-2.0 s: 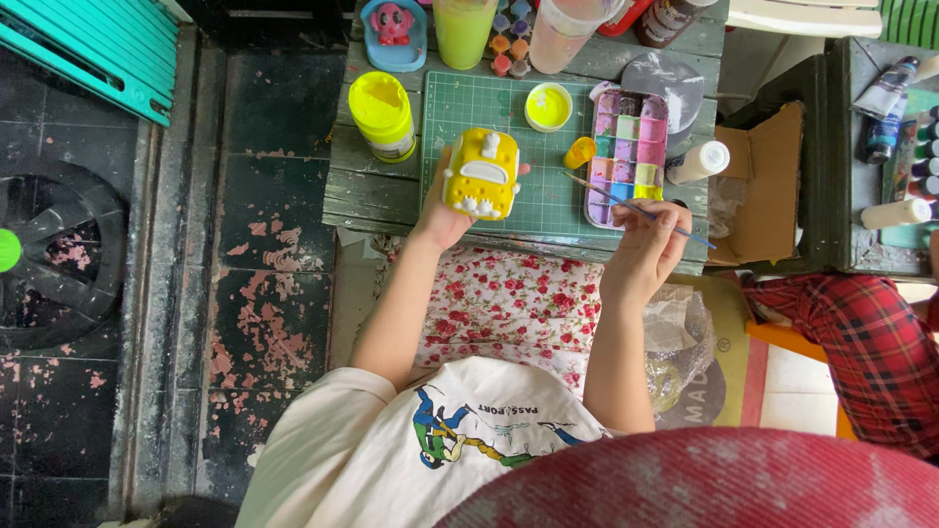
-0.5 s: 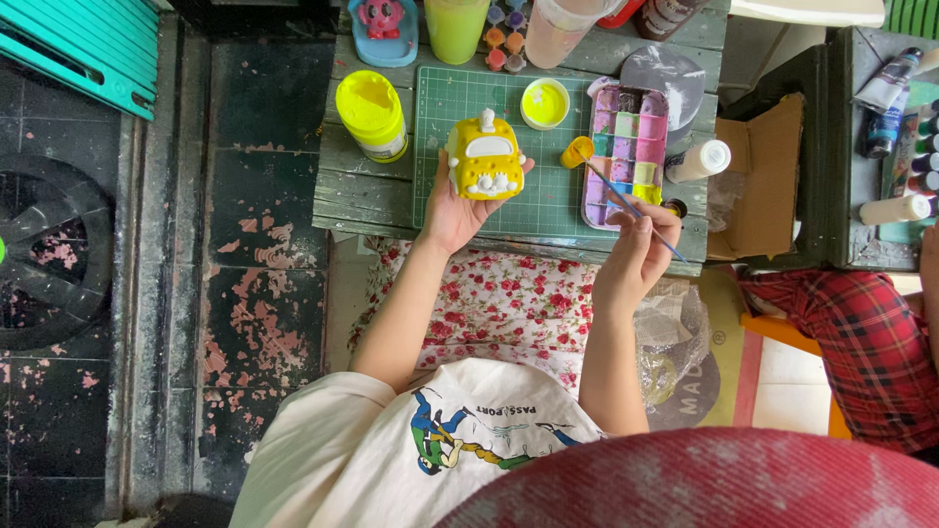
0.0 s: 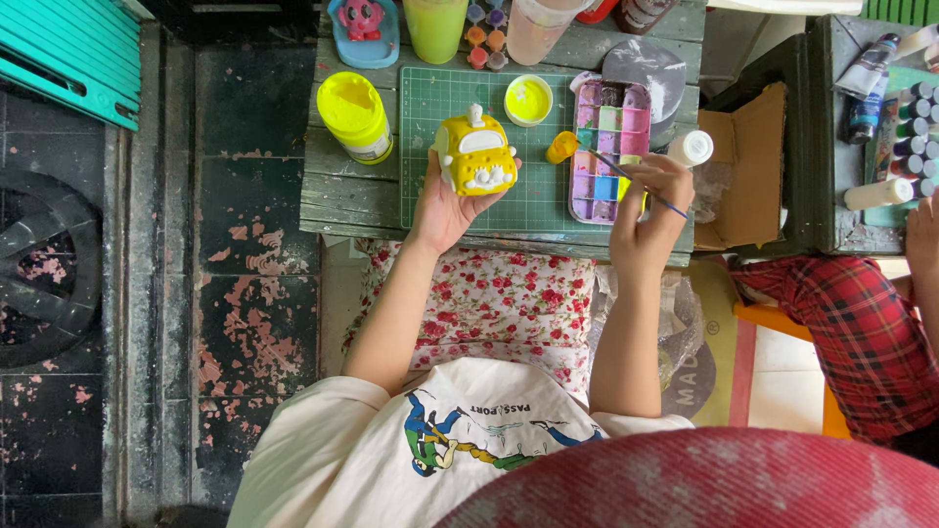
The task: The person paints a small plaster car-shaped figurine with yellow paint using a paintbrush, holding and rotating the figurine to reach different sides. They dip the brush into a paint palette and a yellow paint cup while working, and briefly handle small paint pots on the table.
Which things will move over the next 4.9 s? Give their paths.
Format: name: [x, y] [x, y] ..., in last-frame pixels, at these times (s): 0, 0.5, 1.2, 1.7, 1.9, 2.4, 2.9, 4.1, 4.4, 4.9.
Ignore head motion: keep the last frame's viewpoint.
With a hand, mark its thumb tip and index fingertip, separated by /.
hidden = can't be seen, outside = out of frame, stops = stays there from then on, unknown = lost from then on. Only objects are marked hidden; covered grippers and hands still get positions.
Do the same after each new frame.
yellow and white plaster car figurine: [477, 154] [475, 154] [476, 156] [457, 151] [463, 167] [455, 182] [462, 185] [495, 194] [487, 187] [462, 166]
thin blue paintbrush: [631, 179] [600, 157] [592, 154] [653, 189] [654, 202] [629, 221] [533, 245] [585, 223] [590, 226] [647, 234]
left hand: [429, 149]/[483, 130] [428, 150]/[482, 132] [430, 148]/[483, 130] [429, 167]/[428, 130] [476, 206]/[416, 147] [493, 204]/[412, 177] [500, 205]/[475, 225] [462, 216]/[469, 167] [444, 212]/[461, 172] [431, 201]/[440, 168]
right hand: [637, 184]/[634, 176] [596, 156]/[602, 153] [587, 157]/[591, 152] [674, 193]/[674, 193] [684, 209]/[680, 212] [641, 239]/[618, 228] [490, 262]/[533, 250] [524, 247]/[572, 226] [516, 240]/[572, 218] [691, 268]/[652, 224]

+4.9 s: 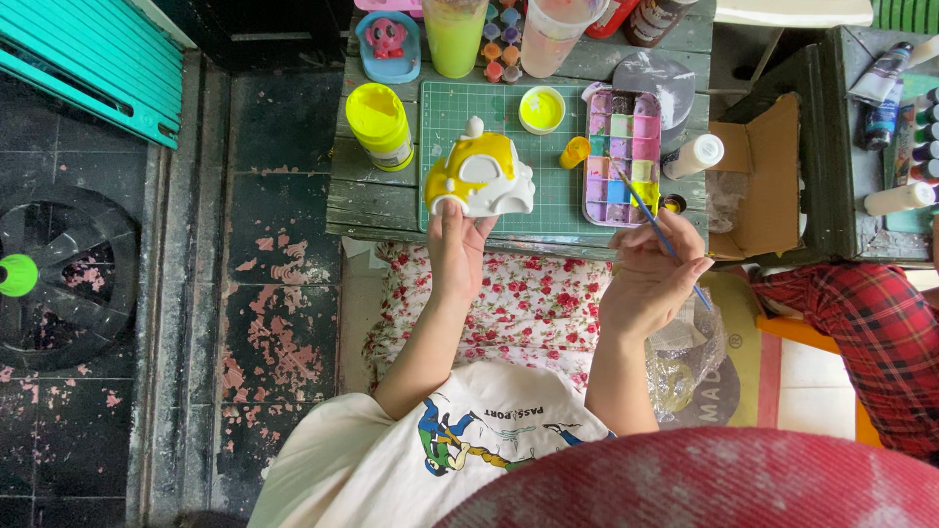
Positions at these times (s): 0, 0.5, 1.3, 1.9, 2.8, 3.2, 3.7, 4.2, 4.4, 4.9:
yellow and white plaster car figurine: [478, 175] [485, 178] [485, 180] [482, 179] [462, 174] [460, 163] [454, 167] stops
thin blue paintbrush: [660, 235] [633, 242] [591, 251] [594, 247] [614, 212] [623, 187] [633, 169] [602, 141] stops
left hand: [448, 207]/[457, 177] [457, 204]/[461, 177] [471, 215]/[451, 185] [472, 217]/[447, 181] [441, 197]/[437, 175] [445, 187]/[439, 165] [434, 192]/[434, 167] [435, 191]/[432, 166] [437, 189]/[434, 164] [448, 187]/[435, 162]
right hand: [705, 268]/[665, 225] [651, 251]/[653, 243] [597, 253]/[609, 249] [601, 247]/[613, 249] [626, 222]/[616, 209] [640, 199]/[645, 197] [640, 188]/[645, 174] [599, 180]/[609, 154] [581, 167]/[589, 145] [490, 71]/[511, 52]

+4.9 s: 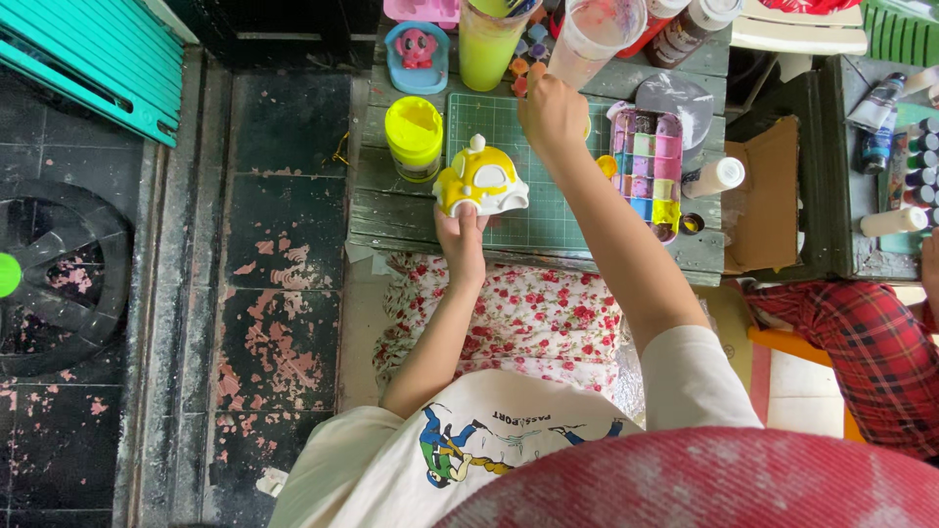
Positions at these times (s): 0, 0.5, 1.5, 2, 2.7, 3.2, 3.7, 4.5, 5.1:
yellow and white plaster car figurine: [480, 180] [476, 202] stops
strip of six small paint pots: [538, 51] [538, 45] [539, 174] [543, 176] [569, 213] [566, 217] [568, 212] [551, 217] [558, 104]
left hand: [466, 198]/[450, 172] [499, 227]/[437, 194] [495, 226]/[428, 197] [493, 239]/[424, 209] [504, 198]/[501, 161] [501, 212]/[496, 184] [507, 206]/[487, 169] [530, 227]/[519, 185] [438, 213]/[395, 173]
right hand: [510, 85]/[532, 67] [525, 71]/[540, 82] [536, 240]/[538, 222] [551, 230]/[556, 219] [647, 235]/[621, 244] [618, 243]/[611, 223] [622, 224]/[600, 218] [586, 239]/[586, 209] [569, 138]/[588, 130]

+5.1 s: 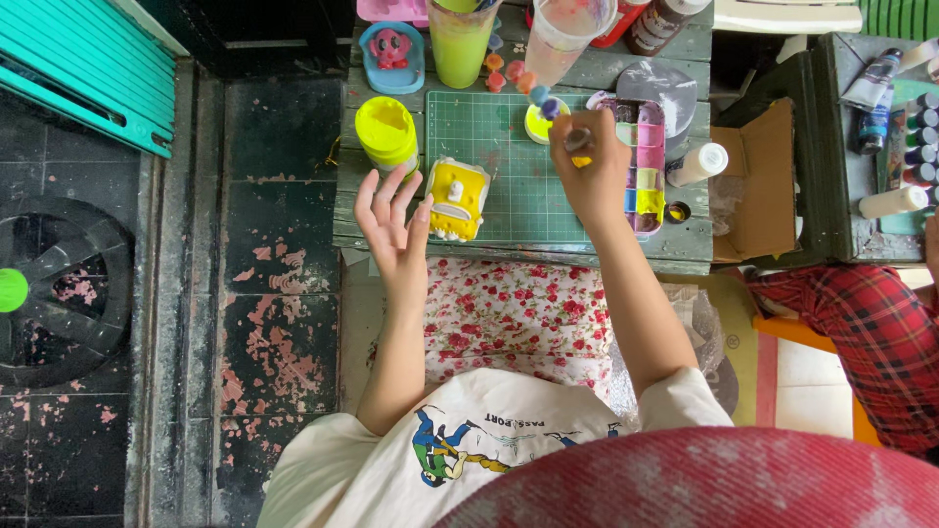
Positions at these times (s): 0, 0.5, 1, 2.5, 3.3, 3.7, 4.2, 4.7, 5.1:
yellow and white plaster car figurine: [456, 199] [456, 199] [456, 199] [445, 186] [500, 186] [519, 177] stops
thin blue paintbrush: [609, 160] [609, 160] [609, 160] [609, 160] [609, 160] [609, 160] [609, 160] [634, 166] [666, 161]
strip of six small paint pots: [537, 97] [516, 44] [515, 58] stops
left hand: [422, 212]/[377, 174] [415, 219]/[380, 193] [407, 221]/[388, 197] [454, 215]/[394, 178] [492, 225]/[437, 174] [493, 209]/[453, 158] [485, 210]/[458, 167] [497, 211]/[468, 170] [497, 205]/[469, 165]
right hand: [551, 130]/[570, 122] [499, 52]/[512, 41] [515, 95]/[517, 82] [484, 214]/[490, 168] [516, 244]/[522, 205] [523, 249]/[540, 203] [599, 189]/[605, 192] [623, 185]/[630, 195] [677, 185]/[680, 181]

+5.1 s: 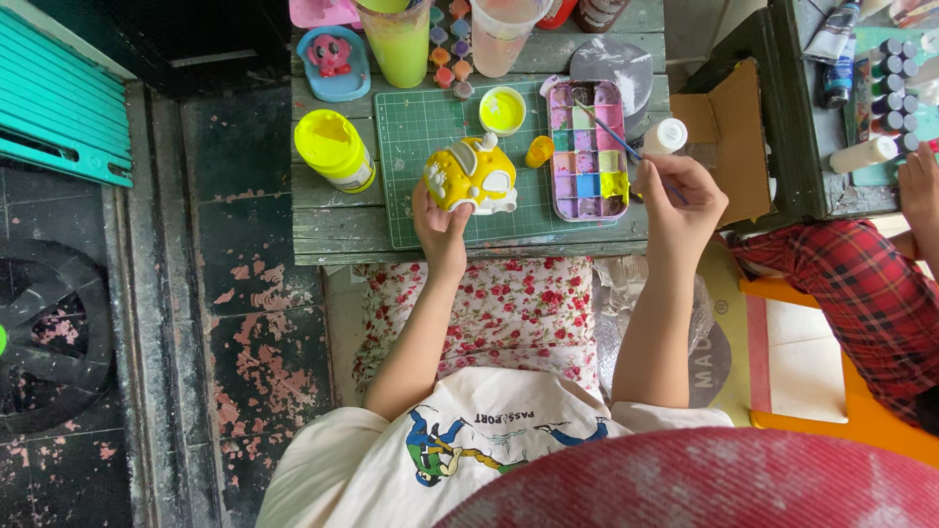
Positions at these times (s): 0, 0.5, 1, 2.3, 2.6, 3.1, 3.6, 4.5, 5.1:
thin blue paintbrush: [624, 144] [613, 138] [572, 137] [532, 232] stops
left hand: [466, 202]/[434, 164] [462, 200]/[431, 164] [465, 200]/[431, 163] [450, 189]/[437, 168] stops
right hand: [644, 163]/[647, 158] [625, 133]/[623, 135] [569, 134]/[573, 135] [545, 231]/[544, 231] stops

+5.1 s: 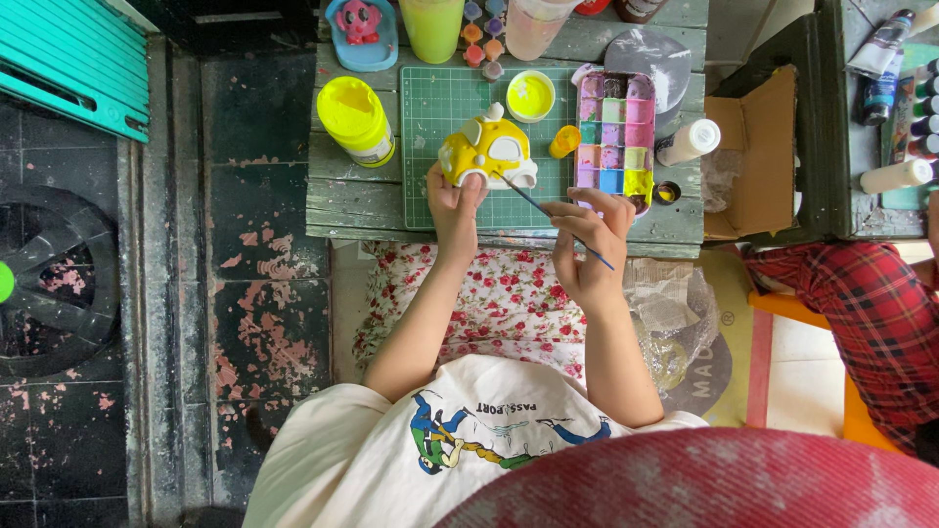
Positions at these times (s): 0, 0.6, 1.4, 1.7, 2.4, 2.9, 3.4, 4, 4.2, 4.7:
thin blue paintbrush: [555, 219] [552, 222] [552, 224] [550, 224] [550, 224] [553, 224] [552, 223] [567, 215] [635, 191] [601, 147]
right hand: [562, 222]/[558, 220] [561, 228]/[557, 221] [558, 229]/[555, 223] [557, 229]/[553, 224] [558, 229]/[554, 224] [561, 226]/[559, 222] [563, 224]/[559, 221] [579, 218]/[576, 216] [645, 198]/[641, 193] [597, 150]/[599, 144]

